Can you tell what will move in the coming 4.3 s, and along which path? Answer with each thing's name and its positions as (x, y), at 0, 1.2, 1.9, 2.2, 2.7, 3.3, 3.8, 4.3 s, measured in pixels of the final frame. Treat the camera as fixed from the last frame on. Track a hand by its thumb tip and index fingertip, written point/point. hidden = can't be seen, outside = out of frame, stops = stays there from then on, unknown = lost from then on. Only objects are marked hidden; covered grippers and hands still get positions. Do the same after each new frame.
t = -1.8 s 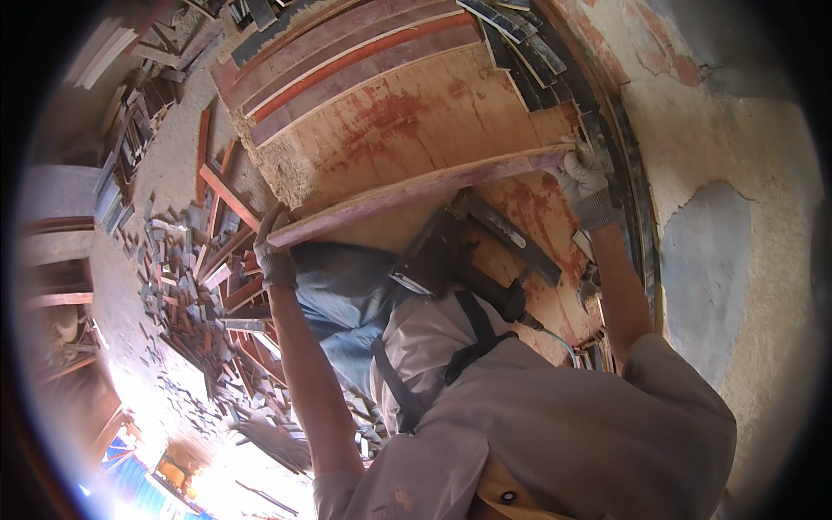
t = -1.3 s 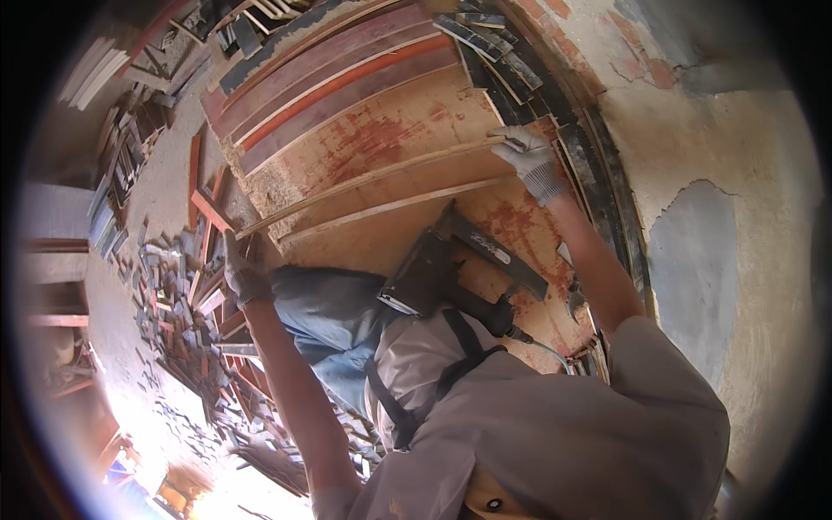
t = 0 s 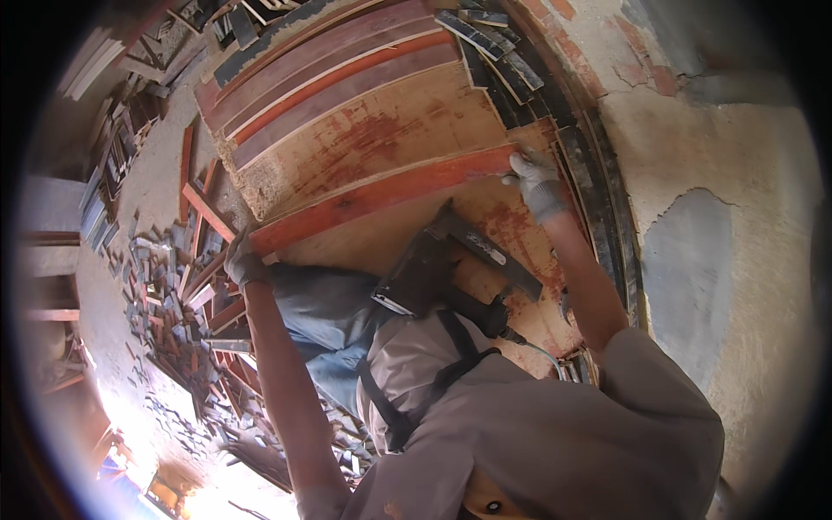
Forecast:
red-orange wooden strip: (383, 194) (385, 208) (385, 210) (385, 209) (383, 209) (383, 209) (396, 206) (398, 199)
mauve and red wooden strip: (381, 178) (382, 198) (381, 202) (381, 203) (379, 203) (381, 203) (394, 198) (396, 192)
left hand: (251, 227)/(251, 225) (263, 256)/(259, 253) (262, 260)/(258, 258) (262, 262)/(258, 261) (262, 263)/(257, 262) (268, 262)/(257, 258) (392, 198)/(385, 195) (387, 195)/(384, 196)
right hand: (514, 153)/(510, 145) (497, 164)/(495, 163) (495, 161)/(496, 163) (496, 159)/(496, 162) (496, 158)/(495, 159) (496, 157)/(495, 159) (499, 164)/(497, 165) (462, 287)/(479, 235)

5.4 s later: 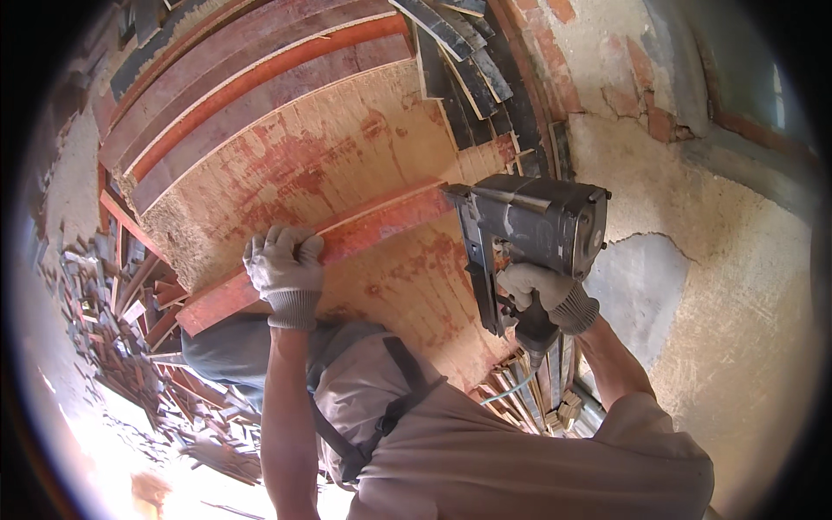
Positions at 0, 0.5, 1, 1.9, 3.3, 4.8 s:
black pneumatic nail gun: (526, 234) (502, 241) (484, 247) (443, 255) (464, 270) (418, 285)
red-orange wooden strip: (328, 243) (309, 259) (290, 274) (279, 294) (364, 284) (356, 285)
mauve and red wooden strip: (325, 226) (321, 227) (317, 229) (315, 229) (375, 206) (386, 201)
left hand: (312, 239)/(308, 241) (314, 238)/(309, 242) (316, 236)/(308, 240) (312, 231)/(307, 234) (272, 270)/(266, 266) (307, 292)/(290, 271)
right hand: (509, 281)/(509, 277) (484, 288)/(487, 290) (463, 300)/(468, 303) (424, 308)/(434, 316) (444, 311)/(453, 327) (404, 337)/(416, 347)

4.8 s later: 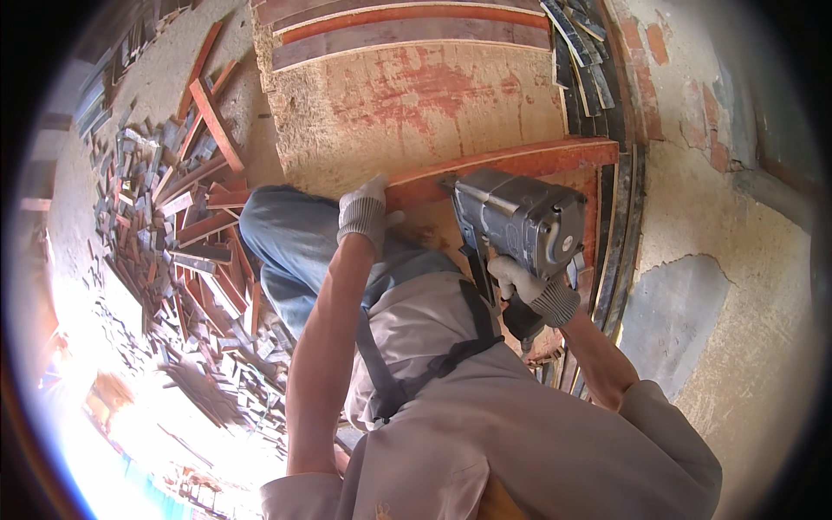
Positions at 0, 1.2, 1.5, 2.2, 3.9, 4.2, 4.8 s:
black pneumatic nail gun: (515, 224) (479, 227) (504, 246) (452, 250) stops
red-orange wooden strip: (501, 165) (491, 169) (484, 173) (201, 155) stops
mauve wooden strip: (410, 30) (410, 30) (410, 30) (410, 30) (389, 66) (389, 104) (426, 126)
pinkish-red wooden strip: hidden hidden hidden hidden (389, 142) (393, 141) (410, 134)
left hand: (395, 211)/(386, 187) (396, 213)/(386, 184) (389, 210)/(378, 179) (169, 283)/(167, 267) (293, 173)/(257, 156) (293, 172)/(233, 160) (284, 156)/(250, 141)
right hand: (490, 266)/(497, 281) (461, 266)/(471, 278) (485, 290)/(485, 269) (471, 55)/(472, 22) (508, 101)/(501, 81) (515, 113)/(508, 98) (538, 120)/(548, 108)

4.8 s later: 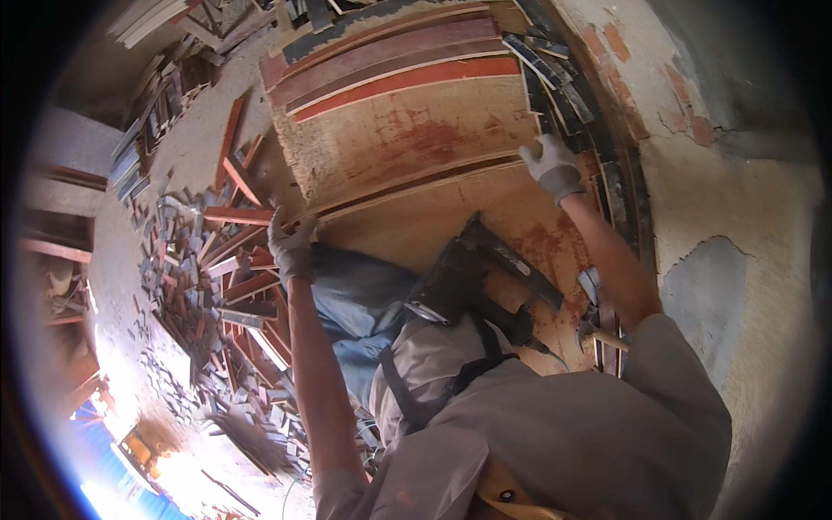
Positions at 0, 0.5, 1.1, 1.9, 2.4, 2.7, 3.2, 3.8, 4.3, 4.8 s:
mauve wooden strip: (416, 175) (416, 175) (416, 175) (416, 175) (416, 175) (423, 193) (414, 199) (441, 192) (426, 227) (427, 210)
pinkish-red wooden strip: (419, 187) (419, 199) (421, 202) (422, 209) (426, 210) (422, 214) (418, 216) (421, 216) (422, 208) (424, 197)
left hand: (313, 218)/(283, 207) (294, 210)/(284, 205) (291, 208)/(286, 210) (288, 215)/(283, 211) (302, 228)/(296, 221) (304, 225)/(287, 220) (319, 240)/(298, 235) (299, 240)/(294, 238) (293, 241)/(292, 242) (301, 229)/(294, 227)
right hand: (528, 152)/(536, 138) (530, 166)/(526, 171) (542, 164)/(539, 159) (535, 188)/(532, 174) (534, 193)/(530, 179) (520, 168)/(545, 161) (519, 180)/(524, 155) (560, 180)/(554, 180) (543, 198)/(540, 196) (541, 186)/(538, 184)

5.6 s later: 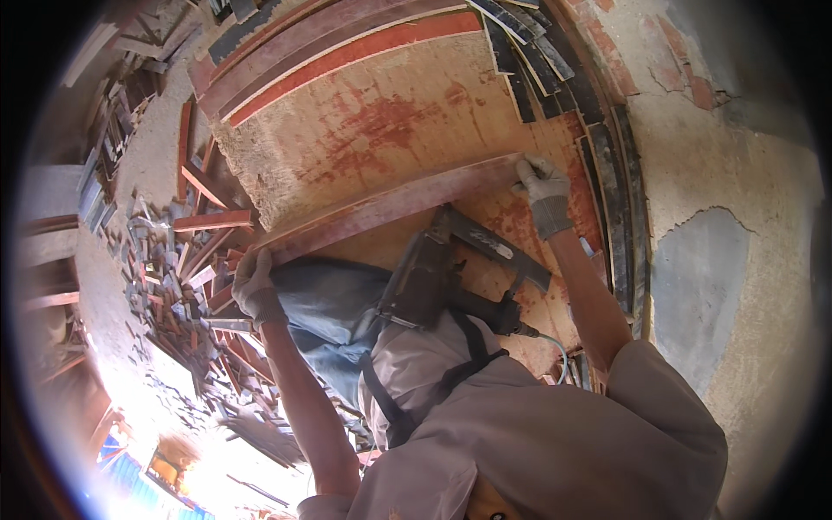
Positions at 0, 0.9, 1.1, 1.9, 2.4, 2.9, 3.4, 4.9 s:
black pneumatic nail gun: (432, 278) (432, 278) (432, 278) (432, 278) (432, 278) (432, 278) (432, 278) (590, 196)
mauve wooden strip: (390, 205) (395, 203) (392, 202) (410, 193) (420, 193) stops
pinkish-red wooden strip: (386, 192) (392, 189) (390, 188) (406, 183) (417, 182) stops
left hand: (262, 250)/(255, 245) (256, 247)/(252, 243) (255, 245)/(253, 242) (411, 213)/(402, 177) (417, 188)/(410, 181) stops
right hand: (520, 162)/(519, 156) (517, 162)/(515, 159) (513, 157)/(513, 161) (513, 158)/(515, 161) (513, 160)/(514, 164) (514, 170)/(515, 166) (471, 291)/(489, 236) (574, 236)/(581, 249)

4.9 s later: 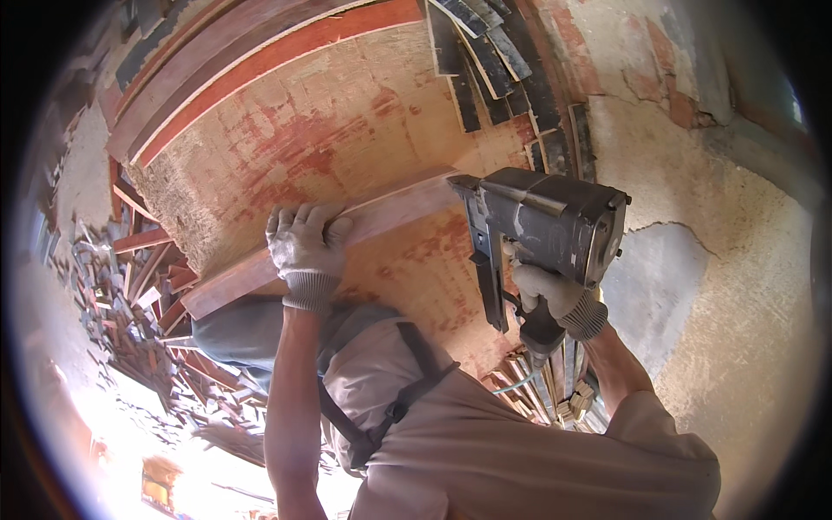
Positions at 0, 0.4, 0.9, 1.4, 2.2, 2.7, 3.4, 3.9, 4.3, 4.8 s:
black pneumatic nail gun: (539, 231) (512, 234) (482, 238) (462, 241) (476, 248) (480, 255) (469, 258) (457, 266) (453, 263) (462, 278)
mauve wooden strip: (348, 226) (346, 228) (350, 226) (345, 225) (324, 227) (362, 222) (368, 215) (368, 218) (362, 225) (407, 204)
pinkish-red wooden strip: (346, 208) (343, 207) (346, 203) (339, 206) (318, 204) (357, 197) (363, 191) (367, 189) (366, 195) (398, 186)
left hand: (346, 219)/(336, 210) (346, 217)/(335, 209) (346, 218)/(333, 212) (342, 216)/(330, 211) (190, 274)/(198, 281) (231, 255)/(244, 257) (241, 256)/(242, 249) (249, 254)/(249, 255) (255, 258)/(259, 253) (309, 270)/(298, 250)
right hand: (519, 271)/(525, 287) (491, 282)/(496, 289) (472, 288)/(465, 286) (451, 291)/(451, 294) (456, 290)/(471, 310) (458, 298)/(469, 316) (444, 299)/(457, 317) (437, 307)/(450, 325) (428, 306)/(440, 322) (439, 315)/(448, 328)

